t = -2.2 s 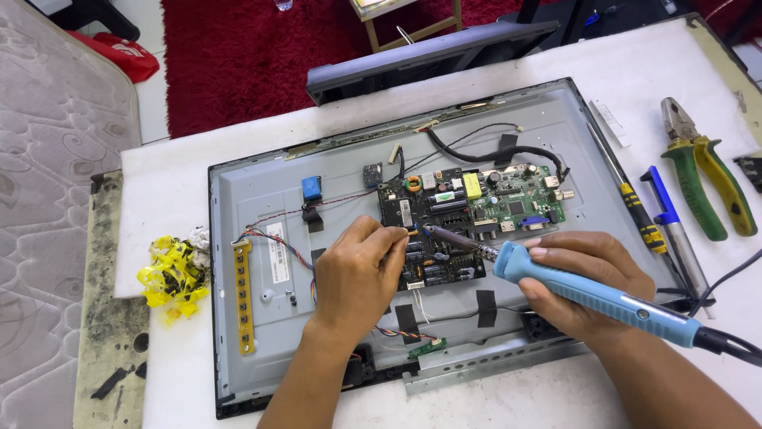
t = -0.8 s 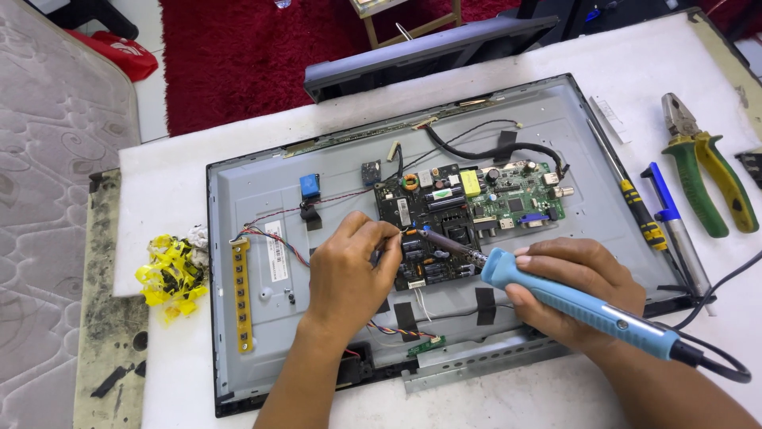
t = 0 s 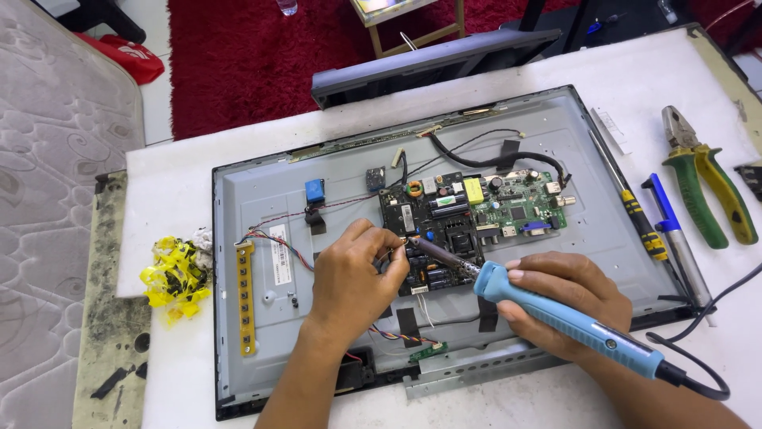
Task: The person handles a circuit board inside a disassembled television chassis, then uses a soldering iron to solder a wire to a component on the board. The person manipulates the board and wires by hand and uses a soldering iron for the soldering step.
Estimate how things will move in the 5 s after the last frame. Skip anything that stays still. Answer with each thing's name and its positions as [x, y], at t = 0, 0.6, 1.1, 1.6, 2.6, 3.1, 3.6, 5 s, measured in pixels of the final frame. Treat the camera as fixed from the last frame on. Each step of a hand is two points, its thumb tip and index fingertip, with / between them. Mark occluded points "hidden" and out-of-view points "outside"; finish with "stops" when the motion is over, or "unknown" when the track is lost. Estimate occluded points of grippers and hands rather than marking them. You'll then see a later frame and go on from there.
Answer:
light blue soldering iron: [536, 306] [532, 309] [531, 307] [531, 307] [578, 268] [579, 239] [580, 236] [574, 247]
bundle of thin red and multicolored wires: [310, 267] [309, 267] [310, 268] [309, 267] [296, 255] [306, 265] [315, 278] [315, 274]
left hand: [397, 248]/[397, 250] [396, 248]/[397, 249] [396, 252]/[395, 254] [395, 257]/[394, 259] [385, 259]/[386, 260] [395, 244]/[395, 243] [421, 223]/[416, 224] [420, 233]/[416, 237]
right hand: [496, 305]/[516, 274] [495, 308]/[511, 275] [496, 308]/[509, 275] [495, 308]/[509, 275] [546, 266]/[563, 247] [552, 235]/[558, 226] [551, 232]/[559, 223] [546, 242]/[562, 231]

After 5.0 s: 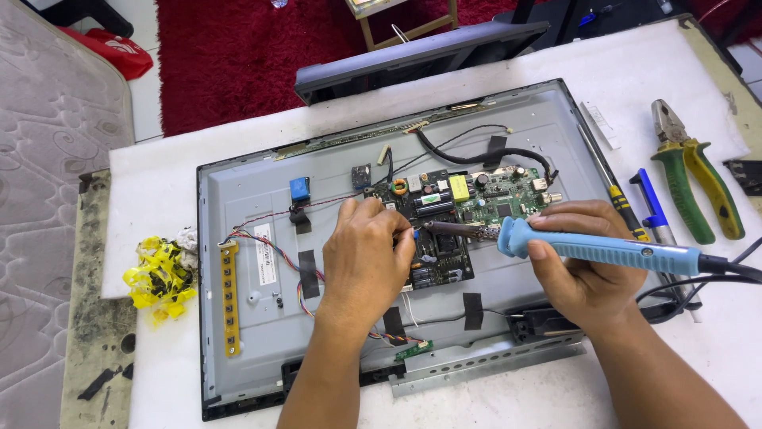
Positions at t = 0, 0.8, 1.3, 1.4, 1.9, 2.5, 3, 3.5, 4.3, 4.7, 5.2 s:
light blue soldering iron: [557, 245] [555, 248] [551, 253] [550, 253] [549, 251] [552, 255] [547, 257] [546, 262] [539, 275] [530, 275] [529, 274]
left hand: [406, 231]/[403, 236] [404, 231]/[402, 236] [394, 234]/[395, 237] [392, 234]/[394, 235] [392, 230]/[390, 231] [409, 227]/[405, 231] [406, 225]/[403, 229] [404, 223]/[398, 228] [393, 222]/[390, 226] [389, 228]/[390, 233] [389, 227]/[387, 233]
right hand: [530, 240]/[546, 229] [528, 243]/[543, 231] [527, 250]/[540, 232] [525, 250]/[538, 233] [524, 248]/[538, 230] [524, 253]/[538, 232] [519, 256]/[534, 233] [519, 259]/[533, 237] [507, 269]/[522, 250] [503, 270]/[519, 249] [501, 272]/[513, 249]

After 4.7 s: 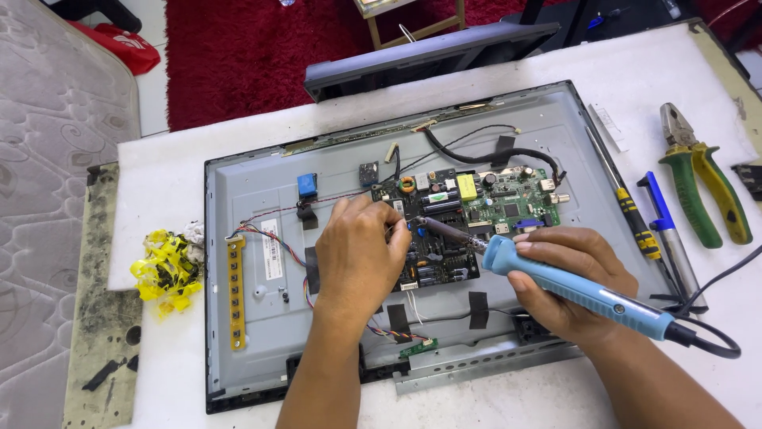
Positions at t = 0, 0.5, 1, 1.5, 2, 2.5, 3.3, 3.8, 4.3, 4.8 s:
light blue soldering iron: [538, 274] [536, 274] [532, 274] [533, 276] [547, 251] [603, 235] [579, 242] [590, 242] [580, 243] [573, 244]
left hand: [396, 225]/[396, 230] [395, 225]/[393, 230] [395, 222]/[392, 228] [396, 217]/[390, 225] [398, 216]/[391, 220] [414, 223]/[412, 226] [429, 221]/[421, 222] [422, 220]/[417, 224] stops
right hand: [510, 269]/[527, 248] [508, 270]/[521, 248] [504, 271]/[516, 249] [504, 274]/[518, 251] [521, 250]/[536, 231] [570, 227]/[577, 219] [550, 234]/[564, 225] [559, 234]/[572, 223] [551, 236]/[564, 226] [547, 238]/[560, 228]

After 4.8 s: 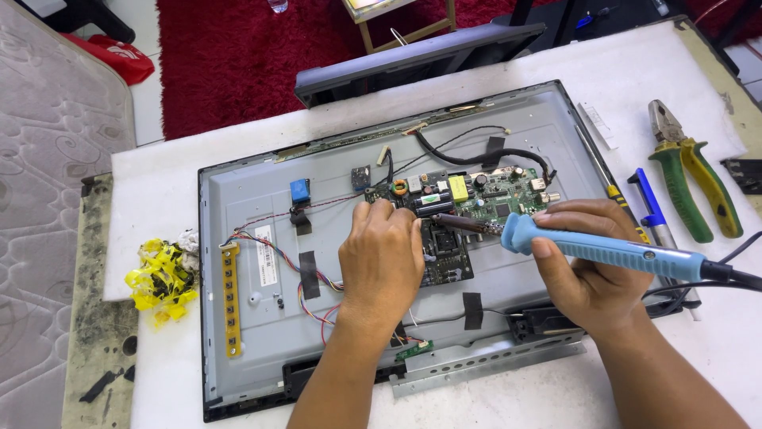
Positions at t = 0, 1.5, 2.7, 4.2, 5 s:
light blue soldering iron: [562, 242] [565, 253] [561, 255] [579, 254] [578, 254]
left hand: [418, 223]/[409, 231] [419, 225]/[411, 231] [418, 226]/[410, 230] [425, 223]/[418, 225] [437, 224]/[430, 226]
right hand: [536, 237]/[550, 227] [534, 249]/[550, 228] [528, 253]/[541, 230] [546, 247]/[564, 227] [545, 249]/[562, 231]

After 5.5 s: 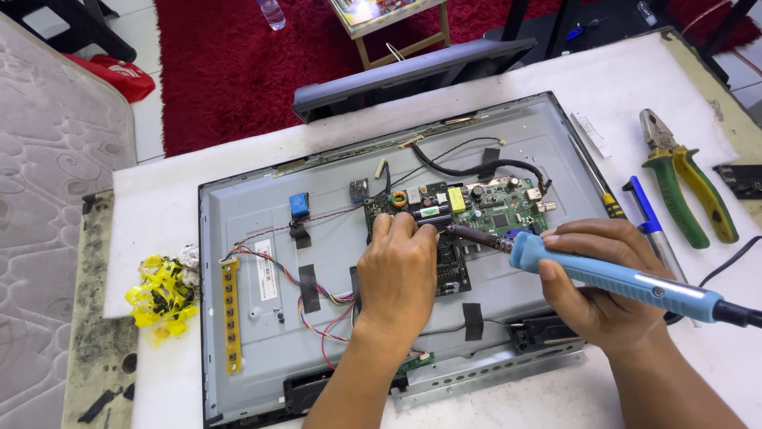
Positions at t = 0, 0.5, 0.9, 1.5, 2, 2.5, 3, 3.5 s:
light blue soldering iron: [574, 266] [580, 267] [569, 264] [581, 258] [613, 192] [605, 191] [606, 191] [597, 193]
right hand: [542, 259]/[556, 241] [546, 258]/[560, 241] [537, 260]/[551, 244] [553, 272]/[548, 244] [611, 182]/[589, 185] [597, 182]/[580, 190] [599, 181]/[581, 188] [588, 182]/[574, 188]

